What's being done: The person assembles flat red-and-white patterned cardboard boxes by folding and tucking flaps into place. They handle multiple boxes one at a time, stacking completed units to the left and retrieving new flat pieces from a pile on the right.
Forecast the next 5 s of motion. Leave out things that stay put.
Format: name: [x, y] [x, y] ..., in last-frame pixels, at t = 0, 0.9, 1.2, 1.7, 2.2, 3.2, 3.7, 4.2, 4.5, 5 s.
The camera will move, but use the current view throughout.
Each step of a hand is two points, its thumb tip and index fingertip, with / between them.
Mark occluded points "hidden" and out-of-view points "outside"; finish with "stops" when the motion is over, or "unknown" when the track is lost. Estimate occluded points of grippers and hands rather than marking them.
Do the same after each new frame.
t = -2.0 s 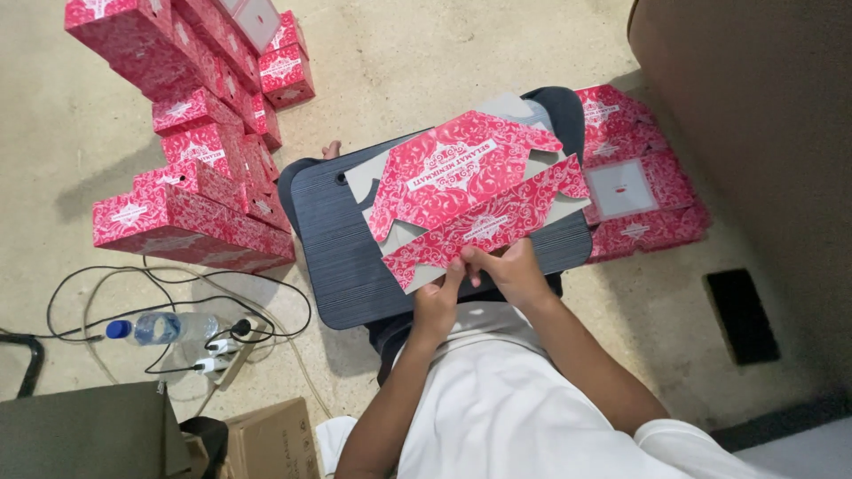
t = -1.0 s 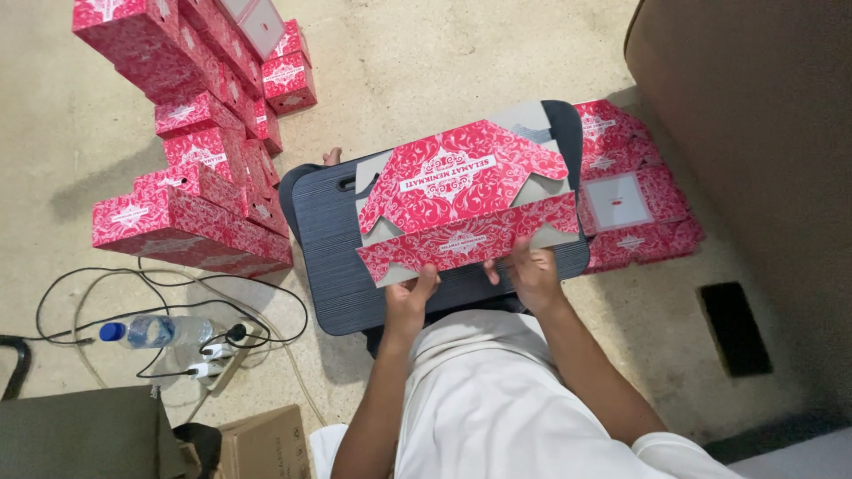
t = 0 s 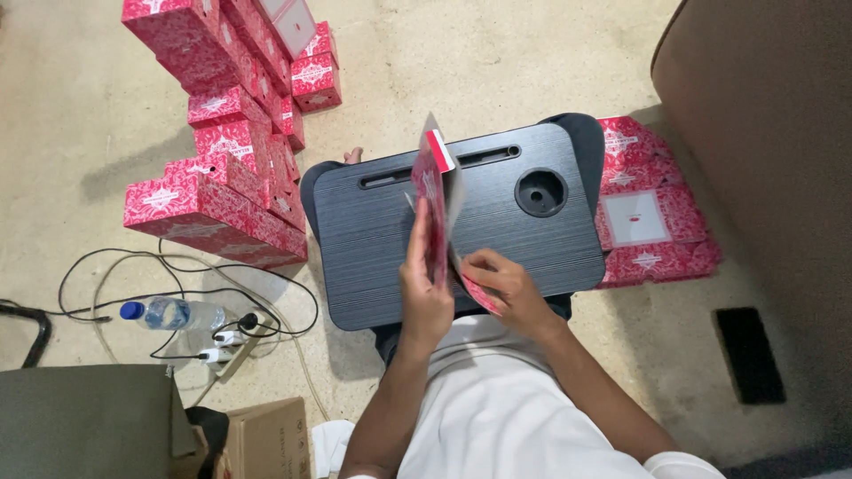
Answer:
red-and-white patterned cardboard box blank: [442, 213] [412, 236] [402, 238] [440, 203] [423, 202] [417, 202] [441, 221] [542, 174] [471, 209] [466, 203]
left hand: [444, 254]/[419, 197] [343, 231]/[364, 215] [340, 221]/[370, 225] [358, 282]/[365, 280] [461, 258]/[465, 238] [459, 259]/[440, 231] [461, 279]/[459, 271] [366, 259]/[392, 263] [435, 269]/[448, 294] [458, 266]/[460, 299]
right hand: [477, 297]/[454, 271] [487, 271]/[487, 274] [480, 257]/[482, 256] [487, 239]/[494, 250] [482, 250]/[489, 240] [491, 250]/[491, 226] [475, 276]/[478, 289] [521, 223]/[517, 247] [463, 266]/[471, 300] [501, 243]/[512, 282]

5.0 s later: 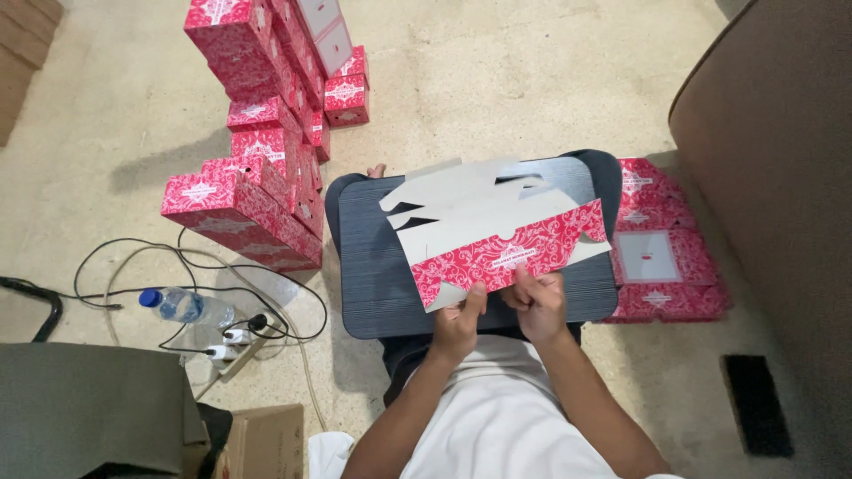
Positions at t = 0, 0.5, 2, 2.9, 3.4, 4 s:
red-and-white patterned cardboard box blank: [493, 224] [521, 210] [474, 214] [470, 212] [463, 211] [462, 212]
left hand: [481, 283]/[480, 315] [439, 268]/[447, 297] [491, 315]/[486, 265] [485, 294]/[478, 251] stops
right hand: [523, 265]/[531, 304] [561, 246]/[547, 282] [529, 270]/[535, 254] [496, 308]/[496, 301] [506, 312]/[496, 292] [503, 287]/[496, 271]

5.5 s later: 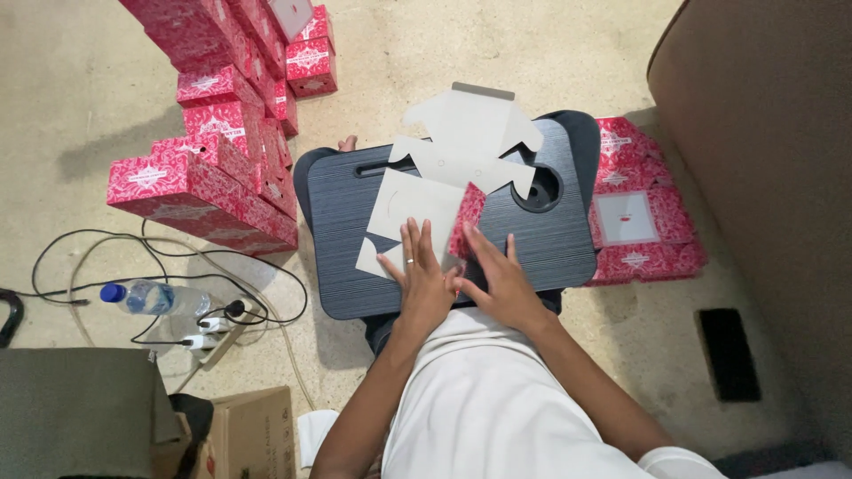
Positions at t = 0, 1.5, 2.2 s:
red-and-white patterned cardboard box blank: [442, 189] [428, 212] [421, 212]
left hand: [456, 273]/[426, 223] [477, 273]/[467, 239] [465, 275]/[462, 253]
right hand: [451, 284]/[461, 229] [431, 306]/[424, 257] [462, 275]/[459, 246]

